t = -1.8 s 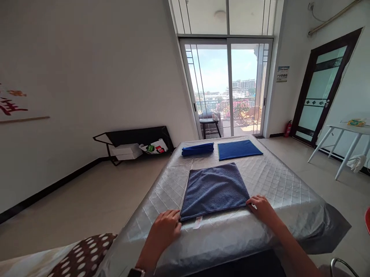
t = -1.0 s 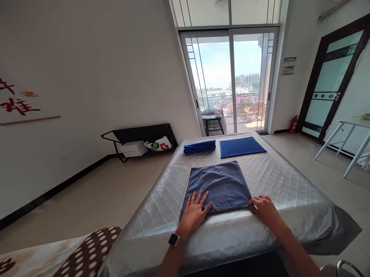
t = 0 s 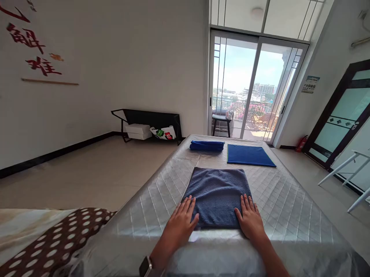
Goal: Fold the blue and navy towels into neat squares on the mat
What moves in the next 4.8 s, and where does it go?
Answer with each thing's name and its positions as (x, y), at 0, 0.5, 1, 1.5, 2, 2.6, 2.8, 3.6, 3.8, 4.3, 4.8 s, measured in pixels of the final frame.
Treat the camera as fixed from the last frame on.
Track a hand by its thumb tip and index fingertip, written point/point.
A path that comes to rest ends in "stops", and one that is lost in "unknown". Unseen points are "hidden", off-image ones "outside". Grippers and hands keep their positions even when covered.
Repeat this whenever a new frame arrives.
left hand: (198, 213)/(197, 199) (226, 201)/(224, 190) (195, 210)/(194, 195) unknown
right hand: (235, 208)/(240, 195) (235, 208)/(239, 196) (236, 209)/(240, 197) (234, 178)/(236, 171) stops

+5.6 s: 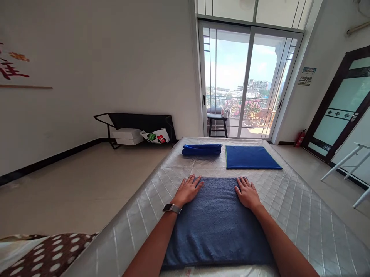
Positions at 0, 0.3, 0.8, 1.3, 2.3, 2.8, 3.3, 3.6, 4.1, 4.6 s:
left hand: (201, 182)/(199, 175) (224, 188)/(224, 179) (219, 188)/(217, 179) (202, 185)/(196, 178) (215, 199)/(209, 186) (195, 204)/(189, 192) (195, 205)/(189, 191) (208, 205)/(202, 191) (213, 226)/(209, 208) (182, 246)/(186, 226)

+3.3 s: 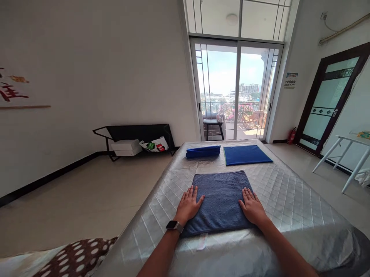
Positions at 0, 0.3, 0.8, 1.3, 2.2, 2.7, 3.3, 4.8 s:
left hand: (202, 196)/(195, 187) (213, 194)/(207, 185) (219, 209)/(214, 198) (196, 227)/(196, 213) (209, 222)/(211, 223) (225, 219)/(225, 205) (197, 232)/(194, 218) (200, 194)/(192, 186)
right hand: (239, 200)/(242, 189) (240, 201)/(242, 190) (240, 202)/(242, 191) (240, 201)/(242, 190) (245, 218)/(244, 203) (246, 218)/(244, 204) (248, 216)/(245, 202) (239, 191)/(241, 183)

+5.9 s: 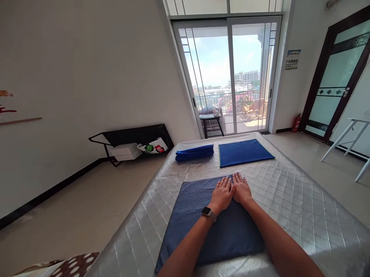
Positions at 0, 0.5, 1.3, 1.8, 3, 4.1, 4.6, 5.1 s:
left hand: (233, 188)/(231, 180) (195, 187)/(190, 181) (194, 184)/(190, 178) (190, 186)/(190, 179) (197, 186)/(193, 181) (193, 187)/(187, 181) (227, 203)/(225, 189) (200, 204)/(195, 192)
right hand: (231, 183)/(233, 174) (230, 182)/(233, 174) (231, 180)/(234, 172) (231, 179)/(232, 171) (231, 181)/(232, 173) (234, 188)/(236, 179) (232, 191)/(234, 180) (232, 190)/(234, 180)

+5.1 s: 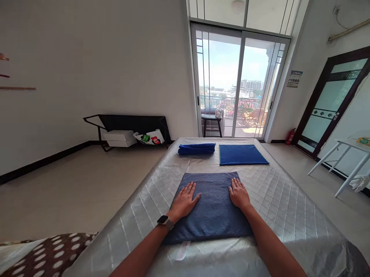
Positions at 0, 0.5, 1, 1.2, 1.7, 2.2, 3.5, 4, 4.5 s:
left hand: (199, 195)/(194, 185) (181, 200)/(177, 191) (212, 202)/(209, 188) (235, 213)/(236, 197) (172, 229)/(169, 211) (178, 221)/(177, 207) (179, 221)/(181, 206) (174, 225)/(182, 214) (184, 210)/(187, 194)
right hand: (229, 186)/(232, 179) (232, 197)/(234, 187) (232, 210)/(233, 197) (233, 212)/(231, 198) (231, 212)/(233, 199) (239, 218)/(239, 204) (239, 223)/(237, 209) (229, 185)/(229, 177) (228, 180)/(231, 173)

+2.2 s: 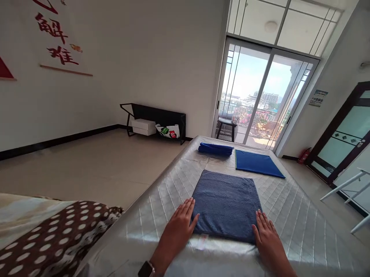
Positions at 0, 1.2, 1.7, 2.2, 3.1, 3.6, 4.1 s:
left hand: (198, 213)/(197, 199) (194, 214)/(197, 199) (190, 216)/(196, 207) (201, 204)/(205, 189) (208, 177)/(204, 171) (212, 175)/(205, 170) (244, 199)/(242, 187)
right hand: (254, 224)/(253, 211) (253, 230)/(251, 215) (246, 189)/(246, 181) (244, 184)/(247, 179) (244, 184)/(247, 179) (246, 186)/(248, 179) (245, 193)/(247, 185)

